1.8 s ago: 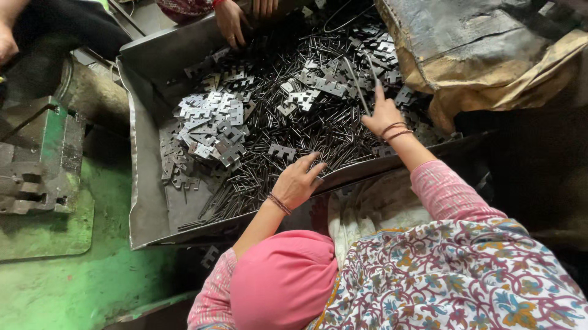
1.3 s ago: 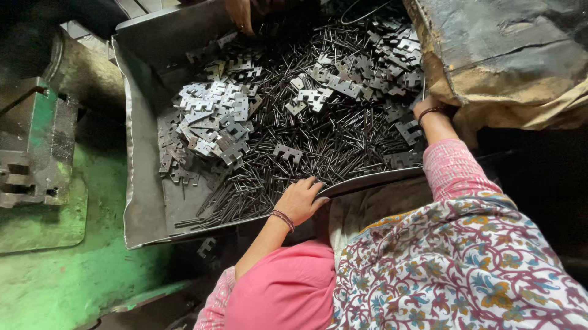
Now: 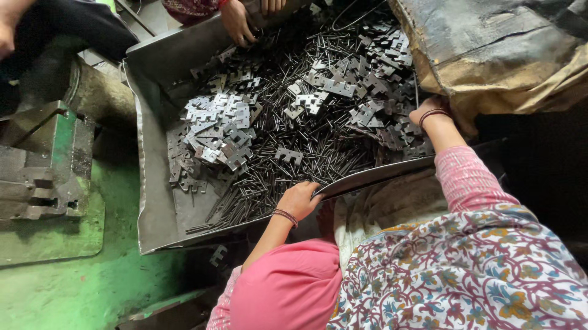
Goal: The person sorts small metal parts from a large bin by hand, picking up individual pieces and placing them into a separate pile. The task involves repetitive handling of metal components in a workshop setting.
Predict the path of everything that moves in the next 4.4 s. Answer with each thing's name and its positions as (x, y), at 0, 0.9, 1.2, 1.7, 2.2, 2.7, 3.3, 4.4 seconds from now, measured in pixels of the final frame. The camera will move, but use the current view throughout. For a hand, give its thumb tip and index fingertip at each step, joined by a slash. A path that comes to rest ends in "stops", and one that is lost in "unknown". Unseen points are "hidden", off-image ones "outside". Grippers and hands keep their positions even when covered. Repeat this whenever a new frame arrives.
U-shaped bent wire rake: (416, 92) (362, 130) (422, 92) (407, 106) (329, 91) (444, 135) (430, 117) (260, 183)
left hand: (321, 195)/(317, 186) (321, 190)/(318, 183) (321, 194)/(317, 187) (324, 193)/(320, 186) (322, 193)/(320, 186) (324, 193)/(321, 186) (326, 193)/(322, 185) (253, 176)/(259, 169)
right hand: (414, 114)/(431, 98) (380, 155)/(387, 124) (416, 113)/(433, 100) (400, 123)/(415, 121) (340, 119)/(353, 85) (476, 151)/(481, 135) (457, 139)/(460, 135) (294, 206)/(279, 168)

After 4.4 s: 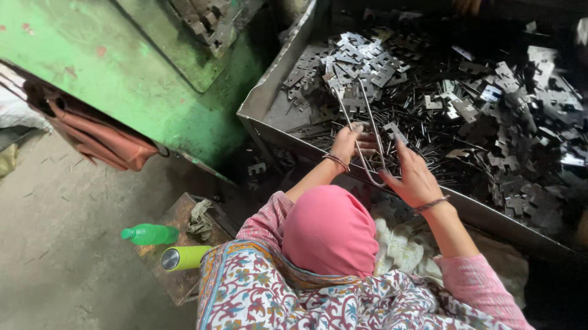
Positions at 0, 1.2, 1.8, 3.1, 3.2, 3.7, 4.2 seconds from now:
U-shaped bent wire rake: (361, 136) (234, 128) (249, 104) stops
stack of notched metal hinge plates: (395, 132) (395, 132) (395, 132) (395, 132) (375, 135) (400, 155) (396, 163)
left hand: (358, 126)/(367, 125) (231, 117)/(233, 121) (246, 79)/(240, 78) (368, 131)/(375, 127) (390, 148)/(396, 146) (397, 161)/(397, 161) (406, 158)/(406, 151)
right hand: (383, 173)/(400, 134) (434, 195)/(438, 171) (422, 201)/(429, 172) (416, 196)/(427, 176) (417, 196)/(427, 176) (421, 196)/(431, 177) (431, 172)/(435, 162)

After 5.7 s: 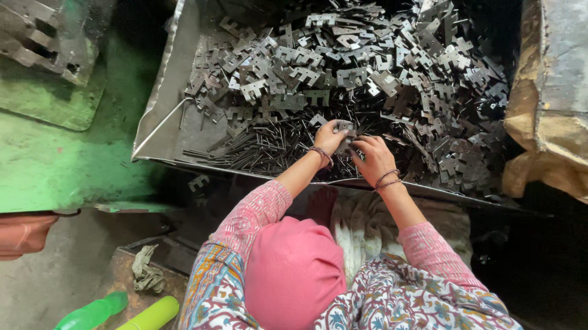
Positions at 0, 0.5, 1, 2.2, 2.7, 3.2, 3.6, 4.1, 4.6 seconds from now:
stack of notched metal hinge plates: (345, 137) (348, 139) (354, 137) (359, 140) hidden hidden hidden hidden hidden
stack of notched metal hinge plates: hidden hidden hidden hidden hidden (333, 136) (321, 130) (319, 130) (346, 130)
left hand: (347, 130)/(348, 123) (353, 135)/(352, 130) (352, 133)/(359, 125) (356, 134)/(360, 128) (344, 131)/(350, 131) (330, 135)/(337, 123) (323, 138)/(320, 128) (321, 132)/(315, 130) (345, 135)/(348, 132)
right hand: (352, 152)/(353, 142) (355, 152)/(358, 140) (361, 157)/(359, 138) (356, 148)/(358, 141) outside (547, 117)/(546, 106) (383, 165)/(383, 156) (386, 164)/(385, 157) (387, 162)/(388, 153)

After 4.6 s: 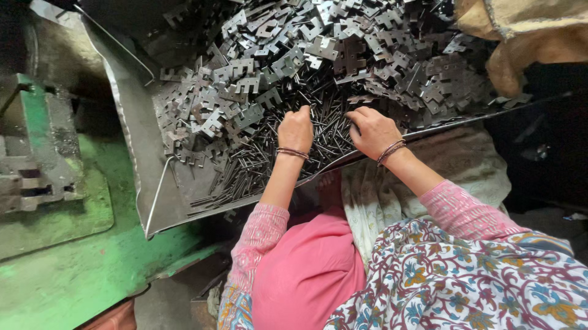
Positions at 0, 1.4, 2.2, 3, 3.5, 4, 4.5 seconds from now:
notched metal hinge plate: hidden (364, 94) (367, 93) (335, 114) (313, 116) hidden hidden
left hand: (305, 118)/(306, 113) (316, 116)/(313, 113) (314, 115)/(308, 108) (307, 113)/(304, 109) (301, 111)/(304, 109) (299, 106)/(302, 103) (300, 104)/(303, 103)
right hand: (352, 125)/(349, 115) (384, 86)/(385, 80) (390, 92)/(387, 82) (351, 102)/(347, 95) (324, 111)/(322, 106) (317, 116)/(314, 107) (304, 128)/(306, 101)

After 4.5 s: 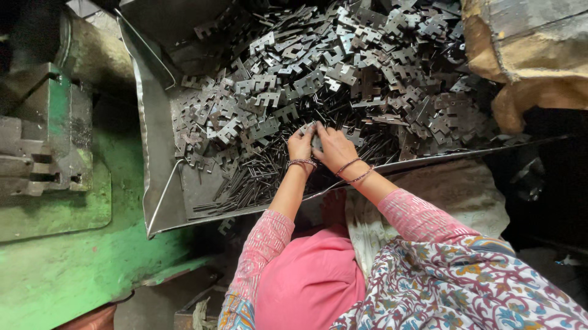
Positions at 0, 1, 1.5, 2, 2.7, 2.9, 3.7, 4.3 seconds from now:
stack of notched metal hinge plates: hidden (263, 129) (263, 129) (278, 137) (296, 145) (304, 147) (321, 153) (334, 163)
left hand: (311, 126)/(314, 125) (325, 128)/(328, 126) (271, 134)/(256, 128) (285, 145)/(270, 138) (287, 150)/(289, 139) (285, 151)/(301, 137) (317, 156)/(319, 154) (324, 165)/(330, 164)

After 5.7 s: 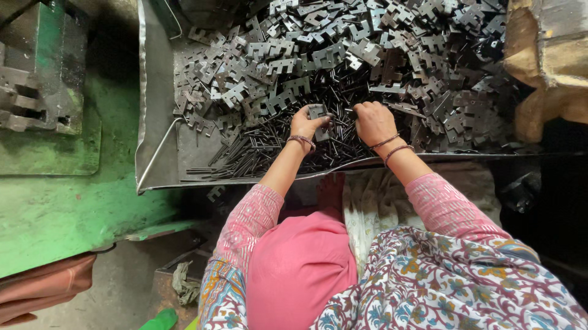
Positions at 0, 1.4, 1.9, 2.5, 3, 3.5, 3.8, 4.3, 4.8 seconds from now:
small notched metal plate: hidden hidden hidden hidden hidden (285, 96) (275, 98) (325, 110) hidden
left hand: (328, 118)/(323, 108) (306, 99)/(319, 109) (322, 108)/(324, 99) (320, 103)/(326, 98) (320, 104)/(331, 105) (290, 104)/(288, 96) (276, 110)/(266, 96) (325, 117)/(332, 112) (344, 133)/(346, 129)
right hand: (360, 120)/(357, 114) (331, 136)/(310, 97) (326, 131)/(330, 102) (334, 125)/(336, 101) outside unknown

